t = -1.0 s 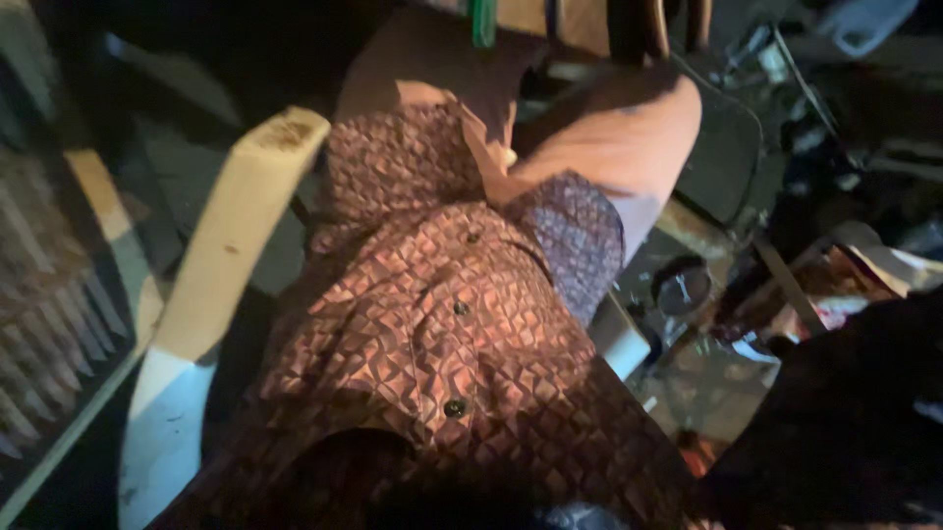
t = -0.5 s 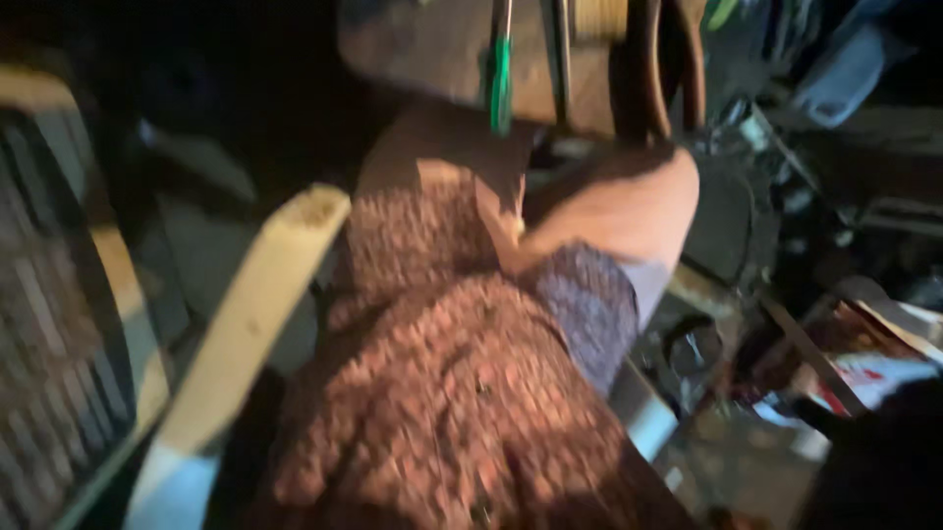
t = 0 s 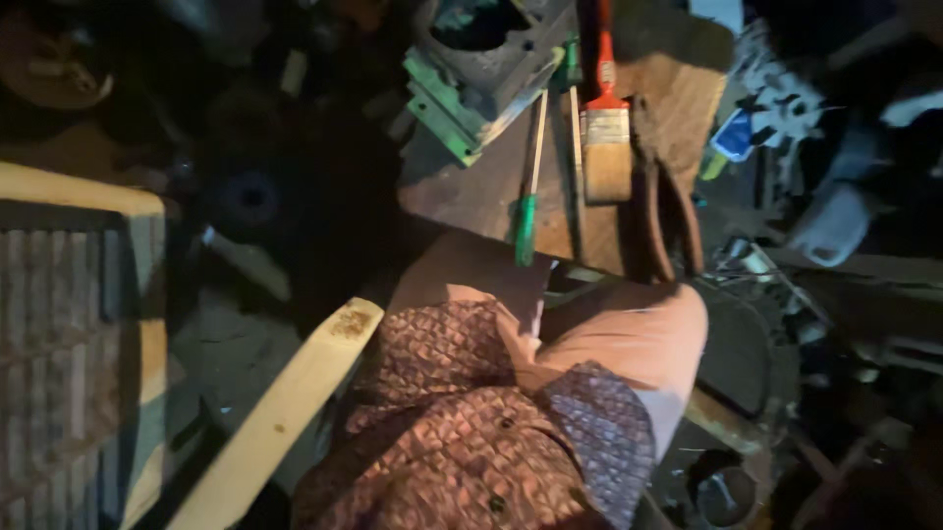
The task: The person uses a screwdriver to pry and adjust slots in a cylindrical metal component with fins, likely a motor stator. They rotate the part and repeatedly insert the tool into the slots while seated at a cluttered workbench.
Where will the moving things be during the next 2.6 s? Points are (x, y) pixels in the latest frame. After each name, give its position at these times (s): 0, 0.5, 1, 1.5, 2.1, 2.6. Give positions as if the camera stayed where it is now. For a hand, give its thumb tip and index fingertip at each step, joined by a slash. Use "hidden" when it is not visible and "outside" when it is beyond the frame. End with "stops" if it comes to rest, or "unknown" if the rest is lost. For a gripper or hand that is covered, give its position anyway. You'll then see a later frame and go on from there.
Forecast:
finned metal motor stator housing: (483, 62) (483, 62) (504, 59) (518, 88) (495, 70) (484, 90)
right hand: (703, 211)/(736, 180) outside (532, 87)/outside (530, 139)/(612, 51) (529, 188)/(592, 116) (528, 246)/(565, 204)

